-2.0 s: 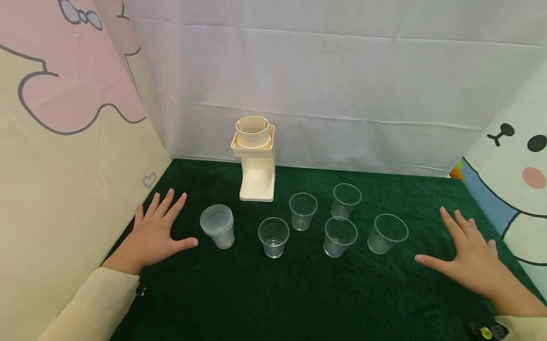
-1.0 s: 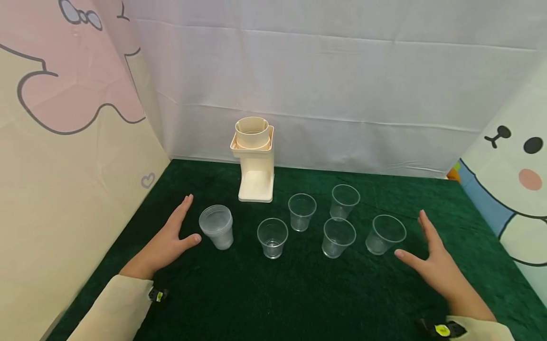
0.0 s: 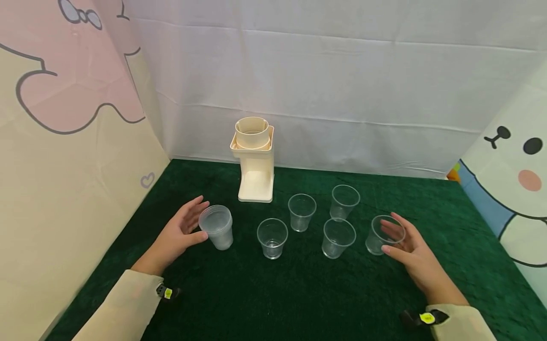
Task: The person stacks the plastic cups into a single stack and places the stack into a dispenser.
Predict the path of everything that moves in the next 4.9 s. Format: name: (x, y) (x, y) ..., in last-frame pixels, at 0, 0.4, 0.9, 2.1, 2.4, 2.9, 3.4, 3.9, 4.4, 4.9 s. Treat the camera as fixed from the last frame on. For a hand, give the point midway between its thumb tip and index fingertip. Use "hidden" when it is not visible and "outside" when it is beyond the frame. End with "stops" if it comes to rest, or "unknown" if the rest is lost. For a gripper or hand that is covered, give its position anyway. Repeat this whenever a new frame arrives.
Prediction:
stack of translucent plastic cups: (217, 226) (217, 226) (217, 226) (218, 226) (219, 225) (220, 217) (225, 196) (224, 202) (217, 217) (218, 218)
left hand: (204, 214) (207, 215) (211, 217) (216, 218) (216, 216) (218, 208) (222, 186) (221, 194) (216, 208) (216, 210)

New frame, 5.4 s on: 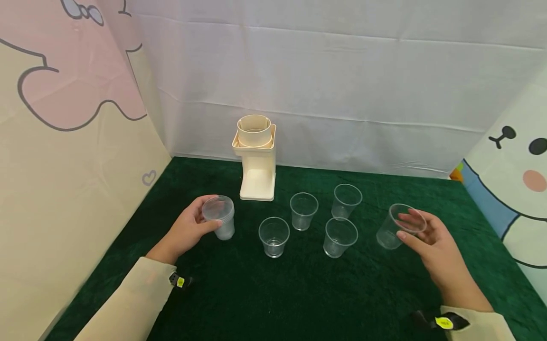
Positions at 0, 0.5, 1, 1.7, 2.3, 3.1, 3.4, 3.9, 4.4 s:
clear plastic cup: (400, 226) (394, 212) (370, 195) (300, 184) (258, 180) (216, 189) (215, 192) (213, 195) (215, 200)
right hand: (401, 219) (395, 205) (370, 186) (299, 175) (258, 173) (215, 182) (214, 185) (212, 189) (213, 194)

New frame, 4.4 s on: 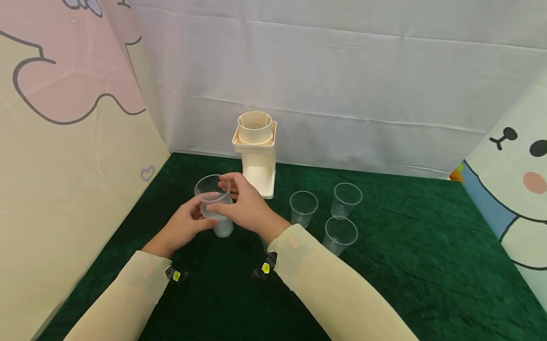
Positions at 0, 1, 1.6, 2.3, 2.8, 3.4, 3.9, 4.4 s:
clear plastic cup: (215, 197) (218, 209) (218, 209) hidden hidden hidden hidden hidden
right hand: (213, 190) (219, 199) (222, 203) (247, 205) (281, 204) (338, 193) (358, 190) (359, 188)

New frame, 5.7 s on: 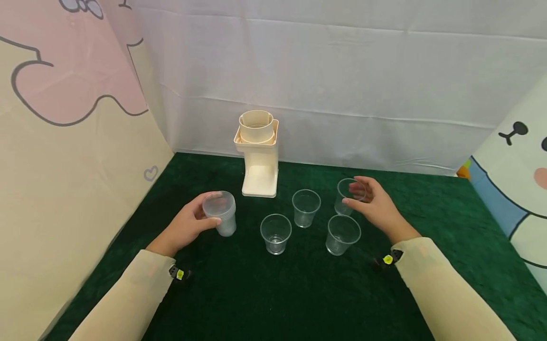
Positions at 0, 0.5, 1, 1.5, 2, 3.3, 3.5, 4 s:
clear plastic cup: (350, 196) (354, 189) (357, 180) (347, 179) (317, 177) (257, 188) (250, 188) (237, 190)
right hand: (349, 188) (354, 180) (355, 172) (344, 169) (316, 168) (252, 179) (244, 179) (231, 181)

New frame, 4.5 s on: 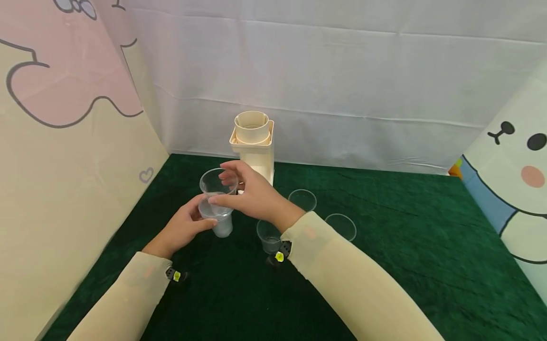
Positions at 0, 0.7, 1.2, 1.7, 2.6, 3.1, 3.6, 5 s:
clear plastic cup: (220, 190) (211, 190) (214, 196) (216, 202) (216, 209) hidden hidden hidden
right hand: (215, 181) (205, 181) (208, 187) (211, 193) (217, 203) (223, 203) (243, 195) (342, 205)

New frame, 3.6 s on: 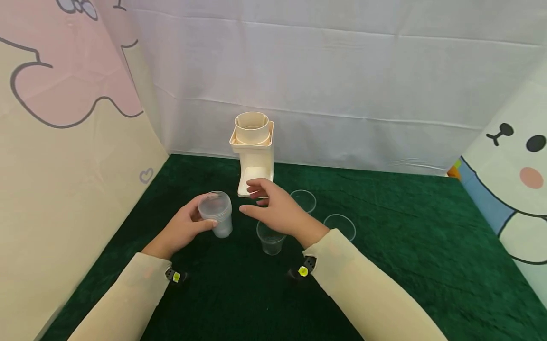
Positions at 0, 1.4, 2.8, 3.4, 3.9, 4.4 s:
right hand: (242, 195) (341, 206) (337, 228) (333, 228) (334, 226) (336, 220)

